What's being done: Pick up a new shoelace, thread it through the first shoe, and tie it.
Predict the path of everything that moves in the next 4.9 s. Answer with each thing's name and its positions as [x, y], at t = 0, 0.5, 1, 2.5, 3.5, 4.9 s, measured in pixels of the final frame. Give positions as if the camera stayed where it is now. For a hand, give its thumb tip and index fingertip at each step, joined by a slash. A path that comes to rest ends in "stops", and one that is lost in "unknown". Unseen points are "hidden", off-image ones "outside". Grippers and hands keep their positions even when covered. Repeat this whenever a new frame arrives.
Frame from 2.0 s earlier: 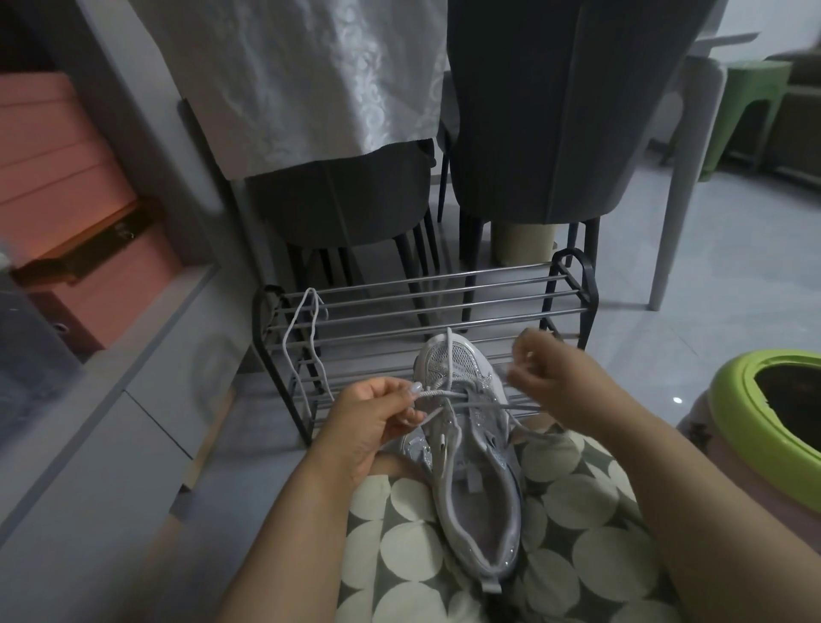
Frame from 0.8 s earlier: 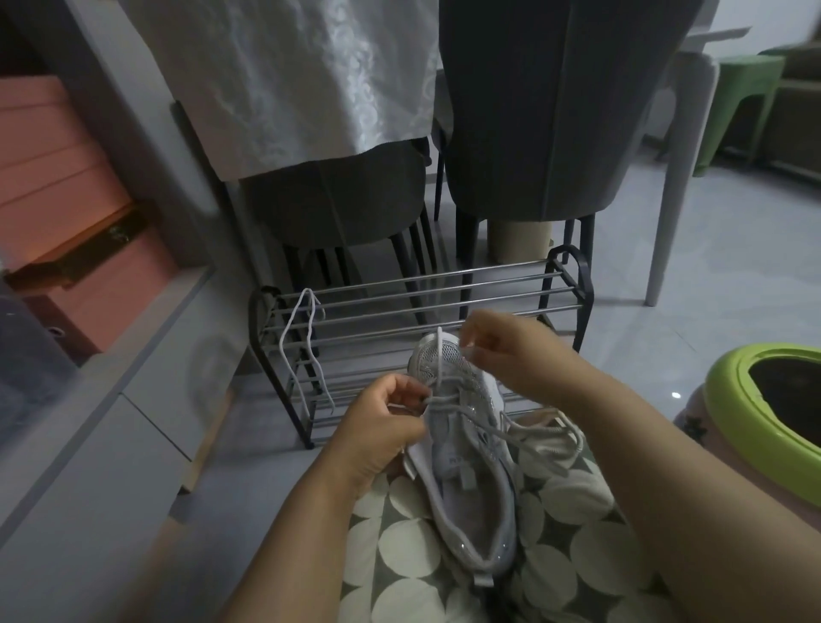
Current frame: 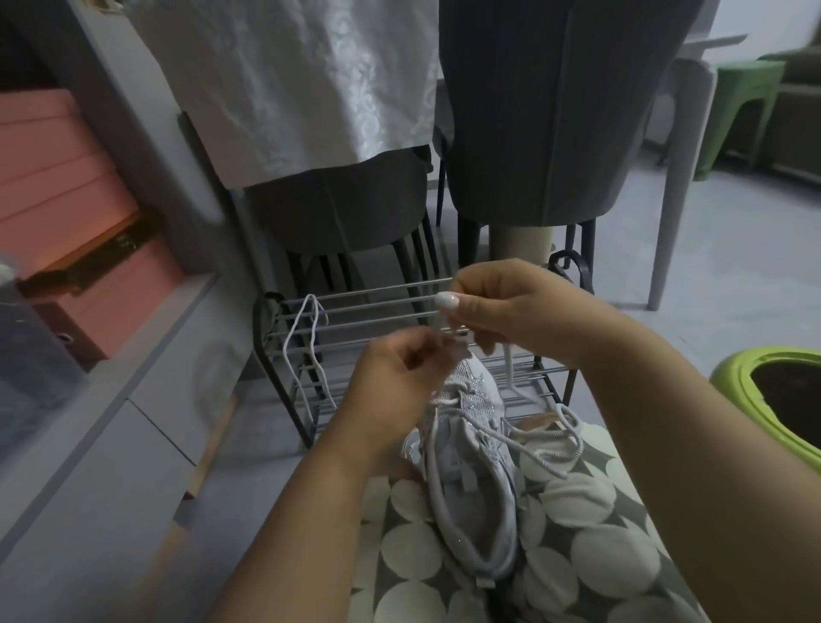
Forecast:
light grey shoelace: [468, 414] [422, 375] [501, 434] [470, 424] [471, 427] [469, 404]
left hand: [465, 341]/[468, 345] [350, 268]/[363, 286] [512, 366]/[518, 393] [456, 383]/[460, 408] [442, 383]/[466, 399] [461, 407]/[469, 421]
right hand: [438, 301]/[447, 330] [542, 323]/[548, 356] [533, 277]/[528, 294] [471, 390]/[486, 396] [476, 389]/[488, 394] [478, 420]/[476, 402]

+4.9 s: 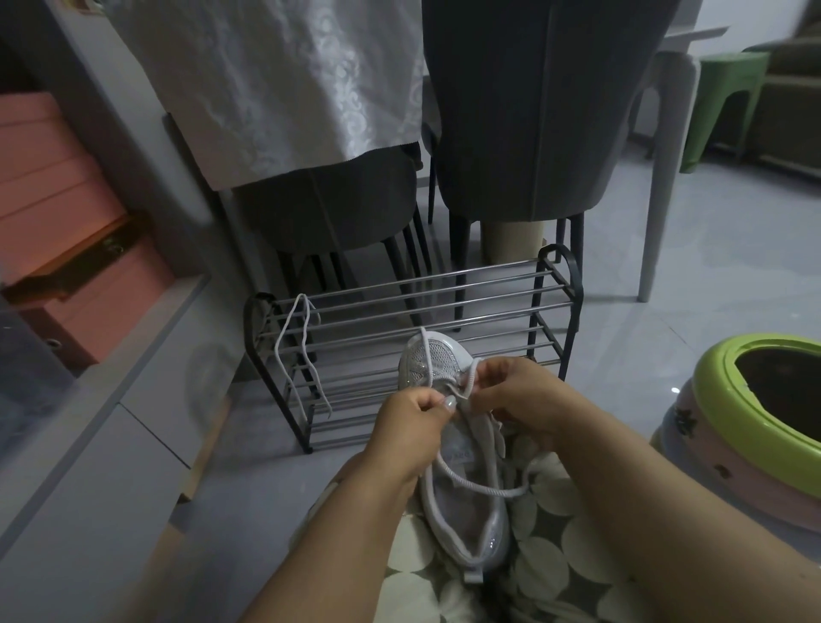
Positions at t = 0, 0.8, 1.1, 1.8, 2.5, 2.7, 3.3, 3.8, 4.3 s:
light grey shoelace: [458, 398] [445, 402] [453, 400] [434, 398] [441, 397] [435, 403] [419, 397] [374, 394] [389, 387]
left hand: [450, 401]/[458, 415] [347, 396]/[349, 408] [431, 409]/[417, 436] [340, 362]/[342, 381] [434, 410]/[418, 429] [400, 383]/[404, 413] [306, 355]/[318, 369] [256, 309]/[279, 314] [278, 333]/[335, 323]
right hand: [467, 413]/[465, 396] [496, 352]/[491, 335] [504, 339]/[500, 328] [494, 341]/[492, 330] [466, 360]/[465, 367] [462, 370]/[460, 365] [453, 386]/[454, 386] [398, 420]/[399, 422] [439, 353]/[432, 354]

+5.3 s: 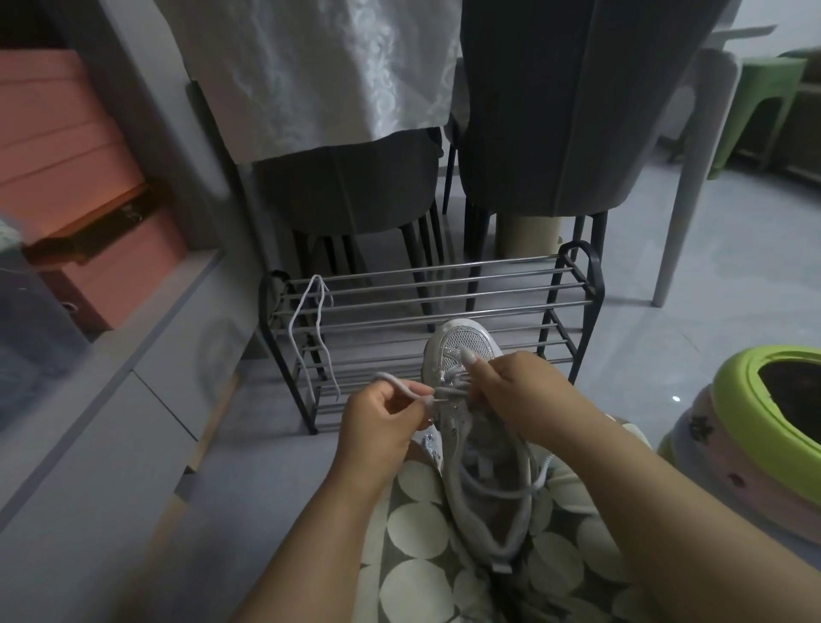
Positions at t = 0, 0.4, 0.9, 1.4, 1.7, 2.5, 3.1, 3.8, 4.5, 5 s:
light grey shoelace: [443, 392] [441, 391] [439, 389] [437, 390] [440, 388] [438, 394] [443, 389] [445, 395] [464, 398] [470, 410]
left hand: [430, 398]/[430, 395] [431, 404]/[436, 402] [432, 400]/[438, 400] [441, 400]/[439, 402] [448, 379]/[440, 405] [434, 428]/[441, 405] [429, 429]/[429, 404] [365, 377]/[355, 378] [465, 400]/[444, 376] [434, 410]/[431, 385]
right hand: [459, 346]/[480, 407] [467, 355]/[455, 402] [460, 373]/[457, 400] [461, 402]/[449, 402] [465, 422]/[450, 408] [443, 404]/[450, 407] [461, 367]/[463, 386] [508, 388]/[510, 392] [504, 408]/[518, 404] [517, 388]/[515, 400]

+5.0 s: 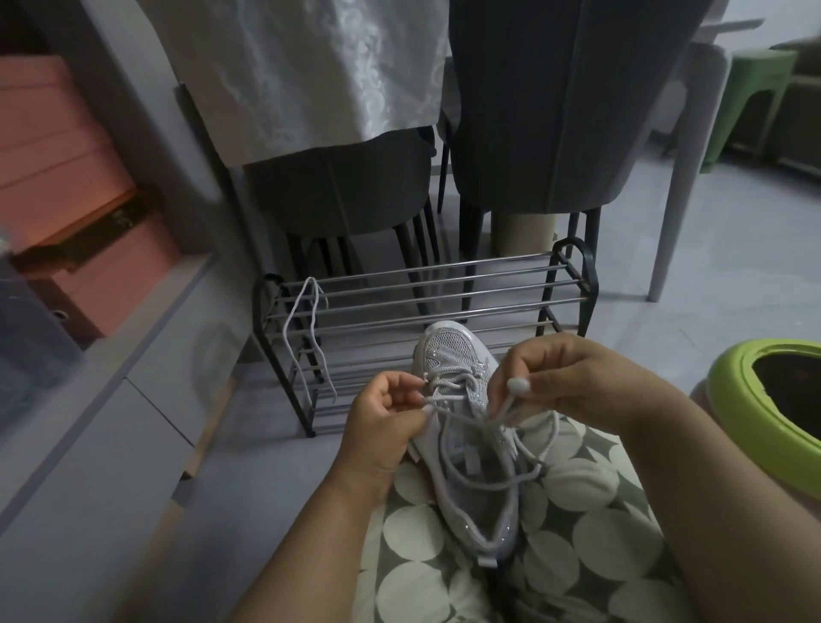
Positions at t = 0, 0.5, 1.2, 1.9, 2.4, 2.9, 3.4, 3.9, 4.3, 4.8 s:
light grey shoelace: [462, 411] [448, 408] [442, 402] [477, 347] [450, 358] [449, 368] [458, 374] stops
left hand: [428, 412]/[424, 386] [425, 421]/[424, 393] [425, 427]/[425, 403] [512, 390]/[515, 396] [385, 256]/[411, 262] [469, 381]/[464, 418] [470, 419]/[470, 405] [469, 419]/[474, 409] [471, 415]/[481, 411] [460, 411]/[473, 410]
right hand: [507, 389]/[506, 401] [453, 411]/[448, 405] [447, 408]/[452, 418] [481, 276]/[445, 272] [474, 386]/[477, 405] [511, 341]/[498, 332] [485, 383]/[489, 373] [471, 400]/[484, 387] [472, 398]/[494, 393] [460, 400]/[481, 403]

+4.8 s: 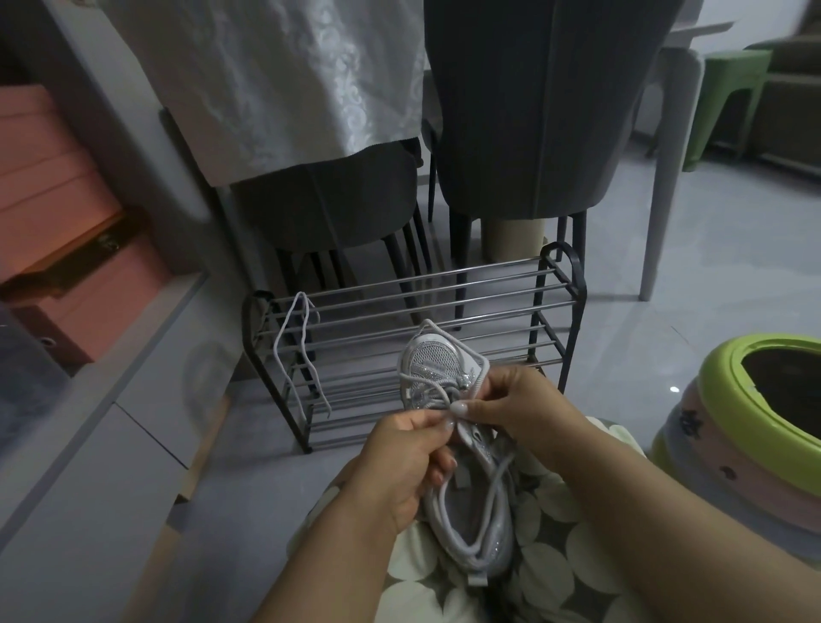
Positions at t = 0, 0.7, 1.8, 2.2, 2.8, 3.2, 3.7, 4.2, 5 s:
light grey shoelace: [446, 390] [444, 402] [466, 406] [453, 408] [456, 411] [463, 407] [460, 404] [439, 409] [372, 384]
left hand: [449, 423]/[463, 421] [421, 415]/[421, 415] [455, 424]/[454, 427] [400, 388]/[409, 399] [435, 415]/[438, 420] [454, 407]/[456, 396] [451, 403]/[449, 410] [358, 372]/[374, 384] [222, 328]/[247, 332]
right hand: [447, 413]/[470, 414] [473, 432]/[463, 409] [515, 326]/[507, 353] [513, 328]/[527, 362] [471, 366]/[474, 380] [477, 364]/[482, 379] [473, 365]/[484, 382] [461, 389]/[472, 399] [413, 413]/[445, 425]

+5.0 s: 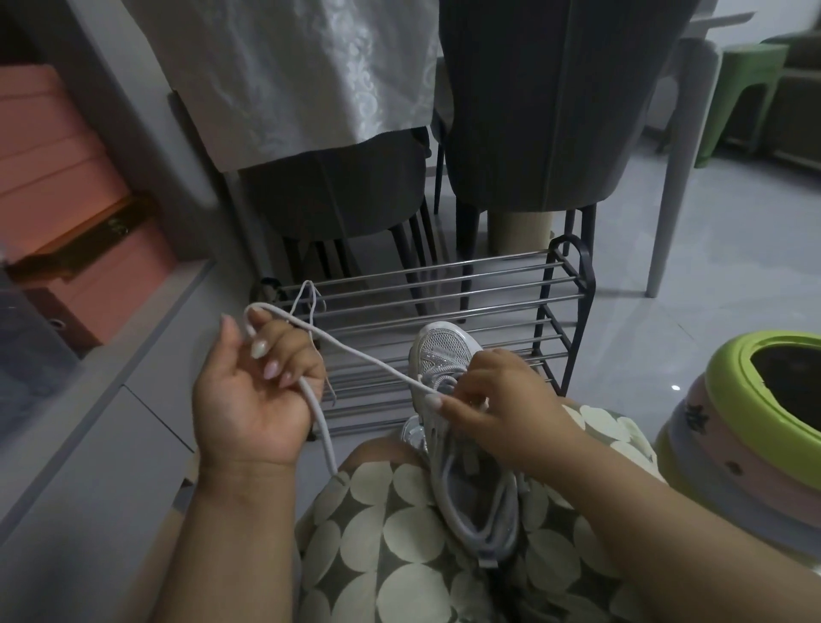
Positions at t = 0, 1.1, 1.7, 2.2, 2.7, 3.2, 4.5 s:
light grey shoelace: [385, 369] [376, 381] [434, 380] [432, 382] [429, 401] [431, 400] [426, 406]
left hand: [237, 309]/[262, 314] [290, 307]/[305, 306] [430, 362]/[433, 358] [419, 374]/[417, 374] [429, 411]/[425, 406] [426, 405]/[419, 402] [432, 410]/[428, 412]
right hand: [426, 398]/[456, 412] [376, 436]/[390, 419] [432, 369]/[434, 375] [437, 373]/[447, 383] [475, 354]/[464, 409] [463, 358]/[448, 406] [444, 435]/[437, 415]

